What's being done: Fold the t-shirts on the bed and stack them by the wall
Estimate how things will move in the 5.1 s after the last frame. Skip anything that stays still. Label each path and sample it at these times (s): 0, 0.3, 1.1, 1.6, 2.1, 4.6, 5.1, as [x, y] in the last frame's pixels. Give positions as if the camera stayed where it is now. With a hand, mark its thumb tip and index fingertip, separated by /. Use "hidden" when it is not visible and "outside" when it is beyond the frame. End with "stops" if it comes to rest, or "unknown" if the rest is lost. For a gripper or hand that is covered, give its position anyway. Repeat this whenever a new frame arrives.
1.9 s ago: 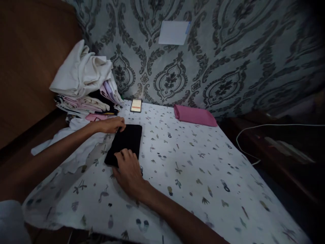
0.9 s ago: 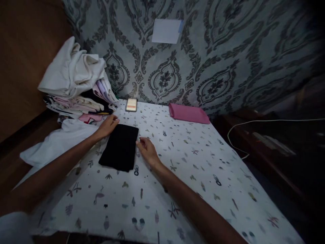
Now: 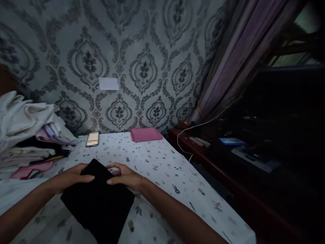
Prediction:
black t-shirt: [99, 200] [133, 175] [147, 153] [153, 142] [151, 155] [141, 131] [141, 131]
white t-shirt: [15, 191] [15, 191] [15, 191] [15, 191] [15, 191] [15, 191] [85, 222]
left hand: [92, 175]/[97, 172] [127, 155]/[125, 154] [139, 145]/[135, 142] [144, 142]/[143, 140] [147, 150]/[146, 147] [48, 195]/[54, 179] [83, 193]/[89, 185]
right hand: [105, 188]/[104, 172] [144, 173]/[139, 169] [152, 159]/[152, 155] [152, 152]/[153, 148] [154, 149]/[150, 149] [131, 157]/[128, 155] unknown

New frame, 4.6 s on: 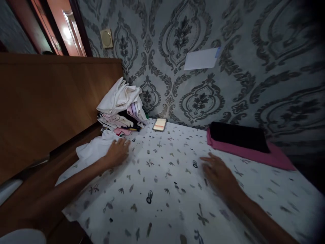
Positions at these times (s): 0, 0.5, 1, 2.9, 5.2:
white t-shirt: [94, 150] [136, 195] [125, 177] [152, 195] [198, 112]
left hand: [126, 153]/[131, 144] [151, 175]/[155, 170] [115, 139]/[114, 141] [125, 148]/[125, 144] [142, 66]/[140, 70]

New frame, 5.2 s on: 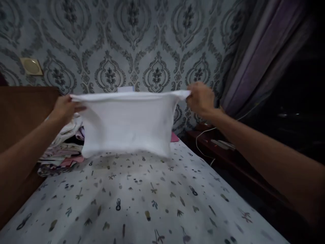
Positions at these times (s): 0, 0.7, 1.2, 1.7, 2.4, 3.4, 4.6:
white t-shirt: [128, 124] [132, 151] [130, 175] [129, 200] [143, 194] [144, 188] [132, 190]
right hand: [187, 98]/[186, 100] [201, 162]/[199, 164] unknown

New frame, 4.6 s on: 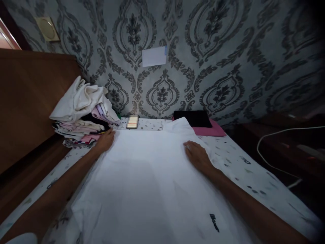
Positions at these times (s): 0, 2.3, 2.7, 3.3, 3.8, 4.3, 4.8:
white t-shirt: [147, 183] [142, 191] [151, 197] [149, 196] [147, 182] [150, 180] [147, 176]
left hand: [113, 136]/[116, 133] outside outside [103, 180]/[109, 165] [114, 141]/[116, 137] [120, 131]/[121, 132] [118, 132]/[120, 133]
right hand: [187, 148]/[183, 145] outside outside [218, 215]/[214, 197] [187, 134]/[185, 131] [189, 127]/[188, 124] [185, 118]/[186, 119]

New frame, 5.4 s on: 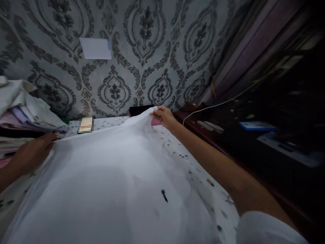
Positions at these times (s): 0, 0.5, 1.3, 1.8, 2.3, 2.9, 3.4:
white t-shirt: [109, 186] [107, 217] [113, 201] [113, 210] [106, 218] [100, 227] [104, 222]
right hand: [153, 111]/[157, 111] [177, 188]/[177, 186] [165, 139]/[164, 142] [167, 139]/[165, 135] [148, 178]/[149, 173] [167, 202]/[163, 203] [215, 221]/[213, 216]

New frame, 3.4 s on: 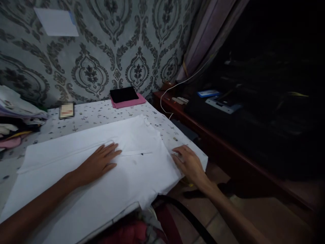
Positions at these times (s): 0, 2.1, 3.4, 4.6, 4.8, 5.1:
white t-shirt: [96, 173] [98, 152] [96, 151] [105, 147] stops
left hand: [115, 164]/[121, 152] [88, 138]/[88, 137] [123, 129]/[123, 128] [36, 168]/[36, 168] [33, 167]/[25, 170] [27, 169]/[24, 169]
right hand: [172, 155]/[172, 154] [154, 143]/[159, 144] [138, 120]/[139, 120] [120, 126]/[119, 126] [120, 126]/[119, 126] [116, 128]/[116, 128]

